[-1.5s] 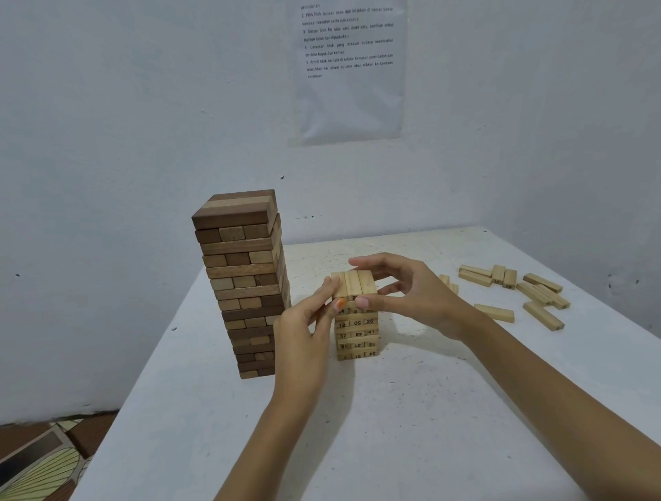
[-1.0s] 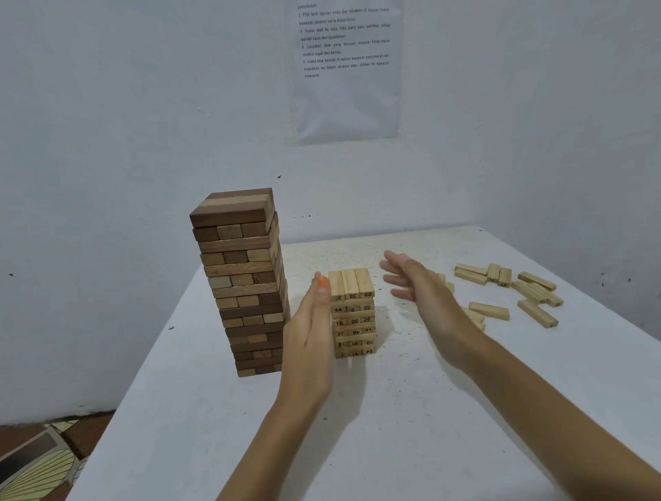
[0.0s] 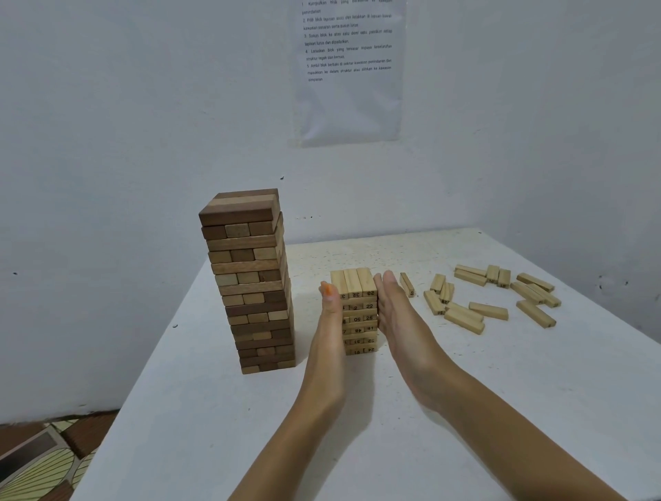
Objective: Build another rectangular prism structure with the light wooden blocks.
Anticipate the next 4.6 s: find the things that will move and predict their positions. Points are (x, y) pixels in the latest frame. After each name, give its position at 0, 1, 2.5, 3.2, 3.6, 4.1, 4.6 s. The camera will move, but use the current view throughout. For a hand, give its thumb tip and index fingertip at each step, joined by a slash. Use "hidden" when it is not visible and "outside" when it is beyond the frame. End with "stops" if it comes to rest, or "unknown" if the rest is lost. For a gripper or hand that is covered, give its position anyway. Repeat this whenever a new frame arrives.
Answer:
light wooden block: (470, 277) (470, 277) (465, 283) (387, 387) (376, 412) (379, 415) (391, 420)
light wooden block: (493, 274) (493, 274) (489, 257) (428, 373) (403, 401) (403, 402) (397, 406)
light wooden block: (504, 278) hidden hidden (448, 368) (428, 385) (425, 391) (411, 401)
left hand: (335, 287)/(364, 281) (471, 281)/(489, 267) (460, 262)/(466, 263) (387, 361)/(392, 348) (378, 387)/(377, 371) (365, 398)/(387, 377) (380, 407)/(385, 371)
right hand: (385, 273)/(363, 284) (529, 269)/(507, 258) (486, 259)/(498, 268) (411, 348)/(404, 344) (384, 378)/(388, 361) (420, 368)/(426, 349) (388, 430)/(393, 364)

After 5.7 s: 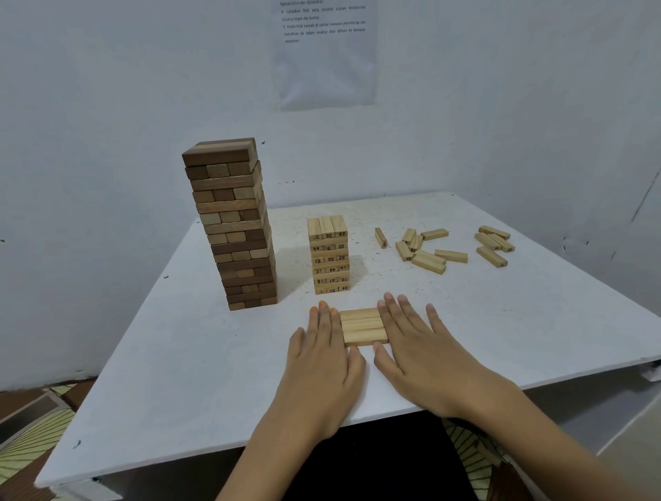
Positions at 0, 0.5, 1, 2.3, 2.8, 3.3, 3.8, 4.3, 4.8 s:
light wooden block: (365, 338) (365, 337) (359, 294) (328, 225) stops
light wooden block: (362, 324) (363, 324) (357, 283) (328, 218) stops
light wooden block: (362, 314) (361, 314) (354, 275) (326, 213) stops
left hand: (354, 336)/(333, 298) (356, 343)/(350, 298) (347, 304)/(335, 259) (312, 229)/(307, 203) (308, 227)/(299, 203) (312, 230)/(303, 208) (313, 230)/(302, 208) (314, 216)/(296, 192) (376, 238)/(388, 222)
right hand: (370, 337)/(380, 295) (379, 343)/(365, 298) (374, 301)/(366, 256) (339, 234)/(336, 197) (359, 209)/(348, 187) (342, 229)/(342, 201) (339, 228)/(339, 200) (354, 213)/(350, 192) (412, 200)/(378, 218)

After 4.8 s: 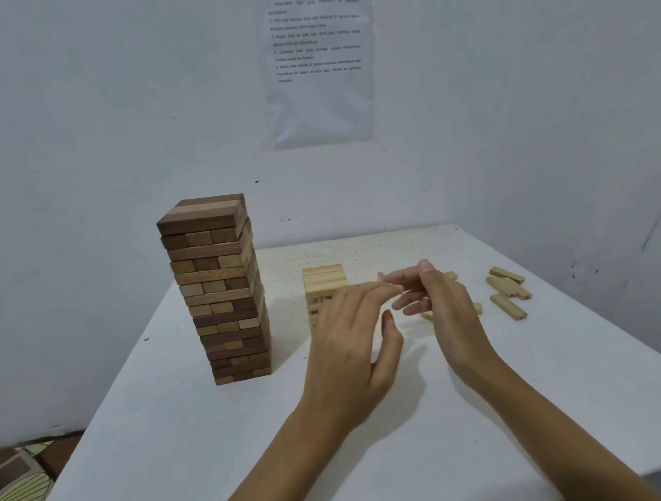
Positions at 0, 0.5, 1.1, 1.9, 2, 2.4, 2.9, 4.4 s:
light wooden block: hidden hidden (442, 308) (393, 356) (376, 370) (340, 408) (353, 407) (365, 413)
light wooden block: (442, 320) (442, 320) (442, 320) (420, 349) (402, 364) (371, 394) (373, 406) (380, 409)
light wooden block: (465, 306) (465, 306) (471, 301) (447, 344) (427, 357) (394, 382) (400, 398) (398, 414)
left hand: (386, 313)/(398, 291) (446, 291)/(459, 290) (443, 302)/(449, 300) (403, 339)/(405, 327) (381, 357)/(384, 340) (338, 393)/(341, 366) (339, 391)/(346, 373) (380, 441)/(363, 372)
right hand: (423, 259)/(384, 278) (479, 283)/(460, 279) (480, 305)/(458, 294) (410, 345)/(407, 328) (390, 358)/(392, 341) (358, 378)/(362, 362) (398, 370)/(380, 353) (392, 442)/(376, 358)

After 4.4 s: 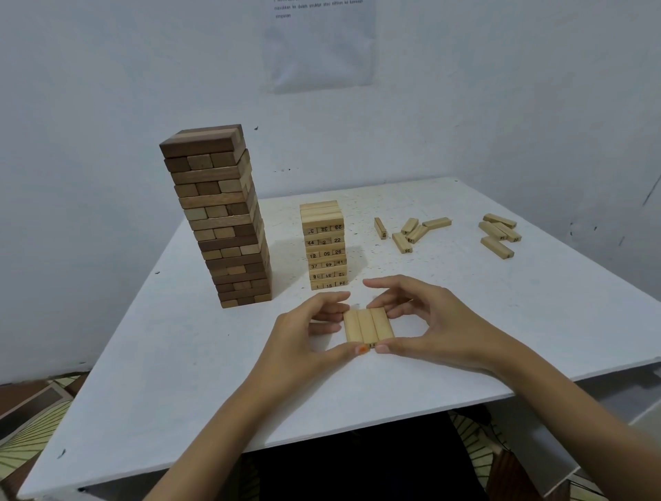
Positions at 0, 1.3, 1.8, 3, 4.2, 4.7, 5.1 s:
light wooden block: (353, 326) (350, 328) (351, 327) (311, 194) (309, 201) stops
light wooden block: (368, 325) (365, 327) (366, 327) (323, 198) (321, 203) stops
light wooden block: (382, 324) (380, 326) (381, 326) (335, 197) (333, 203) stops
left hand: (366, 347)/(353, 293) (370, 348)/(351, 291) (369, 355)/(346, 287) (315, 215)/(318, 194) (312, 225)/(315, 198) (311, 227)/(314, 199) (312, 223)/(312, 193)
right hand: (376, 349)/(365, 282) (373, 353)/(361, 288) (373, 350)/(366, 288) (330, 214)/(325, 173) (326, 220)/(322, 186) stops

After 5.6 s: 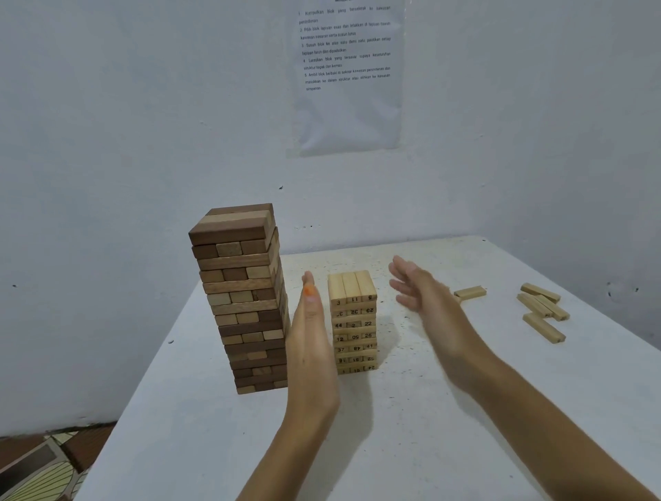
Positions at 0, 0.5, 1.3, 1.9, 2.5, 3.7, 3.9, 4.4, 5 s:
light wooden block: (543, 327) (543, 327) (543, 327) (543, 327) (552, 329) (503, 303) (498, 327) (382, 404) (377, 435)
light wooden block: (534, 305) (534, 305) (534, 305) (534, 305) hidden (521, 318) (511, 319) (424, 391) (395, 435)
light wooden block: (553, 308) (553, 308) (553, 308) (553, 308) (553, 308) (547, 315) (533, 317) (448, 391) (423, 419)
right hand: (401, 263)/(385, 258) (388, 287)/(364, 283) (384, 286)/(362, 277) (468, 287)/(438, 279) (570, 288)/(556, 277) (514, 319)/(515, 318) (510, 316)/(502, 308) (415, 378)/(414, 364) (394, 404)/(391, 368)

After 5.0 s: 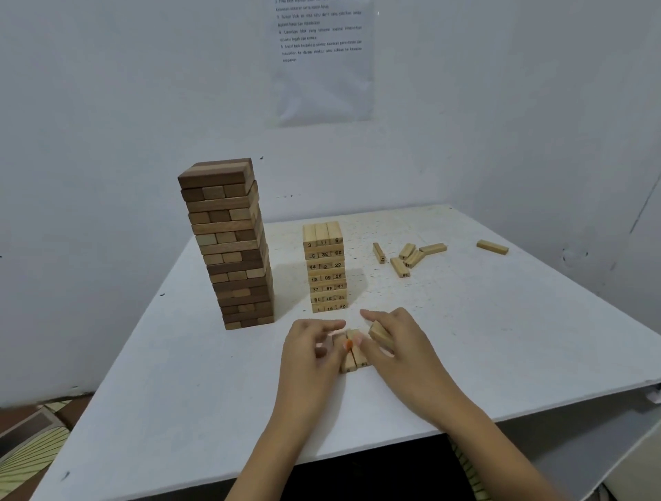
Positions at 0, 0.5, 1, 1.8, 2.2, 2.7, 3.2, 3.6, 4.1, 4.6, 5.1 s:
light wooden block: (345, 353) (349, 354) (352, 357) (365, 360) (365, 360) (366, 361) (366, 345) (336, 236) (321, 225) (322, 230) (324, 231)
light wooden block: (358, 349) (362, 350) (361, 347) (363, 347) (363, 346) (364, 348) (363, 333) (337, 228) (320, 217) (322, 223) (321, 223)
light wooden block: (381, 335) (375, 335) (369, 337) (361, 336) (361, 336) (361, 337) (360, 323) (337, 221) (319, 211) stops
left hand: (345, 335)/(347, 318) (336, 347)/(361, 319) (354, 349)/(354, 322) (358, 374)/(339, 313) (356, 367)/(338, 314) (365, 374)/(347, 311) (356, 357)/(347, 307) (332, 244)/(315, 212) (286, 210)/(301, 192) (293, 214)/(305, 199) (296, 223)/(297, 205)
right hand: (358, 326)/(357, 301) (380, 325)/(375, 303) (351, 367)/(354, 315) unknown

